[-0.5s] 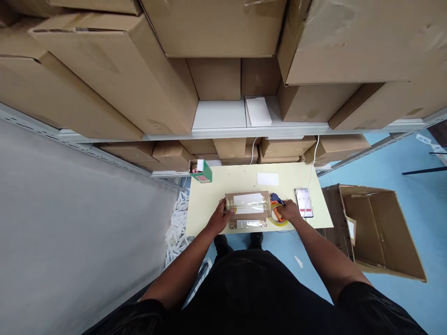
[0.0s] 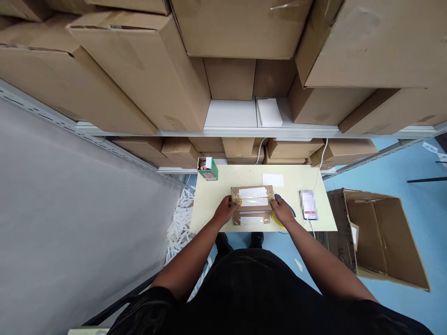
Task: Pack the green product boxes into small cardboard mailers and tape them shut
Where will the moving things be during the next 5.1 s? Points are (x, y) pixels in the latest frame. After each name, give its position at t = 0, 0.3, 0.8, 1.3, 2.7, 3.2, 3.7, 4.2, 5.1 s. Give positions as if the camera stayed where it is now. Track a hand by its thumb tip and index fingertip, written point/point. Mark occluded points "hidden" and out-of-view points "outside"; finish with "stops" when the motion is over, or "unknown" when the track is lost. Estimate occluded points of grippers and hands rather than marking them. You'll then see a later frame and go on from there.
small cardboard mailer: (252, 205) (247, 205) (245, 202) (247, 201) (237, 212) (248, 218) (227, 250) outside outside
left hand: (238, 201)/(235, 197) (233, 206)/(230, 197) (225, 220)/(225, 209) (228, 200)/(229, 196) (221, 218)/(222, 214) (231, 231)/(228, 221) (204, 298)/(202, 272) outside outside
right hand: (272, 199)/(270, 204) (266, 205)/(267, 207) (266, 221)/(263, 212) unknown

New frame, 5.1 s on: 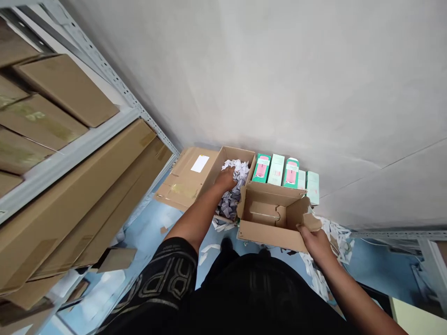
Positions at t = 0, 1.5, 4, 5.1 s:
small cardboard mailer: (275, 217) (282, 220) outside outside
crumpled white paper wad: hidden (262, 203) outside hidden
left hand: (235, 182)/(234, 168) (245, 199)/(251, 183) outside outside
right hand: (298, 224)/(296, 226) (295, 248)/(296, 248) outside outside

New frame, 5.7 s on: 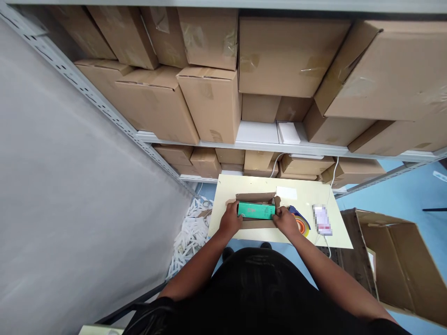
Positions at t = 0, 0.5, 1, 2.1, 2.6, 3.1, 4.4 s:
small cardboard mailer: (256, 211) (257, 209) (254, 232) outside outside outside (232, 304)
green product box: (256, 211) (254, 212) (255, 241) outside outside outside outside
left hand: (240, 216)/(239, 202) (240, 219)/(240, 215) (240, 263)/(238, 258) unknown
right hand: (275, 216)/(277, 214) (272, 216)/(274, 217) (275, 231)/(272, 226) outside outside outside (263, 317)/(258, 293)

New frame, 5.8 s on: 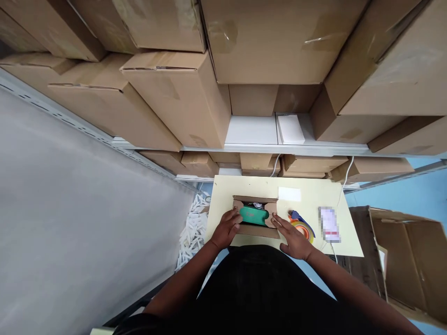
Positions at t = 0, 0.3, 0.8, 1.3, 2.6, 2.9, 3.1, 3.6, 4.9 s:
small cardboard mailer: (255, 217) (254, 214) (254, 215) (255, 215) (243, 220) (244, 221) (245, 221) (243, 221) (254, 215)
blue and orange tape dispenser: (302, 227) (302, 227) (302, 227) (298, 229) (258, 217) (255, 216) (253, 216) (255, 217) (279, 216)
left hand: (239, 225)/(243, 216) (235, 213)/(236, 207) (241, 217)/(245, 213) (244, 216)/(248, 212) (245, 213)/(250, 215) unknown
right hand: (280, 244)/(271, 221) (271, 222)/(270, 213) (272, 222)/(275, 220) (301, 228)/(303, 225) (266, 227)/(258, 209) (262, 226)/(255, 208) (262, 226)/(254, 208) (263, 225)/(256, 209) (290, 225)/(281, 208)

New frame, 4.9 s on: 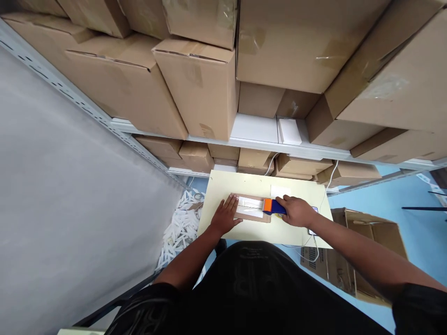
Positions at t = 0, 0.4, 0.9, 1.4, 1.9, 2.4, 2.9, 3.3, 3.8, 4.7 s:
small cardboard mailer: (250, 207) (251, 208) (251, 207) (251, 207) (250, 208) (253, 209) (254, 202) (260, 199) stops
blue and orange tape dispenser: (275, 207) (294, 216) (288, 222) (284, 226) (284, 221) (289, 220) (284, 223) (288, 222) (288, 227) (271, 236)
left hand: (242, 219)/(239, 199) (243, 219)/(240, 198) (243, 219)/(239, 198) (240, 218)/(235, 197) (237, 218)/(233, 206) (235, 213)/(233, 208) (236, 210)/(235, 206) (277, 209)/(272, 217) (285, 212)/(282, 218) (275, 202)/(275, 198)
right hand: (284, 215)/(276, 200) (302, 223)/(294, 207) (286, 220)/(282, 216) (290, 228)/(288, 221) (282, 224)/(284, 212) (269, 211)/(271, 215) (287, 223)/(294, 219) (292, 223)/(293, 213) (291, 230)/(292, 216) (276, 240)/(273, 230)

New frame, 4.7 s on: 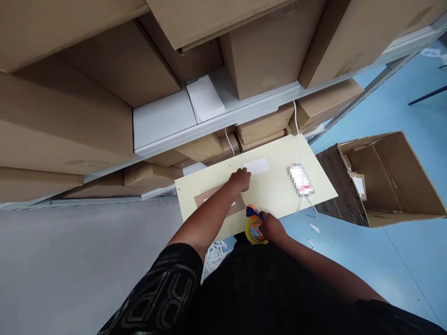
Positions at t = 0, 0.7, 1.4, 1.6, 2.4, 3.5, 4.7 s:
blue and orange tape dispenser: (256, 225) (242, 195) (252, 206) (252, 197) hidden (245, 193) (261, 222)
left hand: (248, 186)/(249, 180) (228, 234)/(222, 204) (242, 220)/(225, 199) (232, 224)/(224, 203) (233, 225)/(220, 204) (218, 215)/(212, 194) (228, 218)/(219, 195)
right hand: (264, 225)/(260, 214) (248, 194)/(246, 186) (258, 209)/(258, 199) (256, 196)/(253, 188) unknown

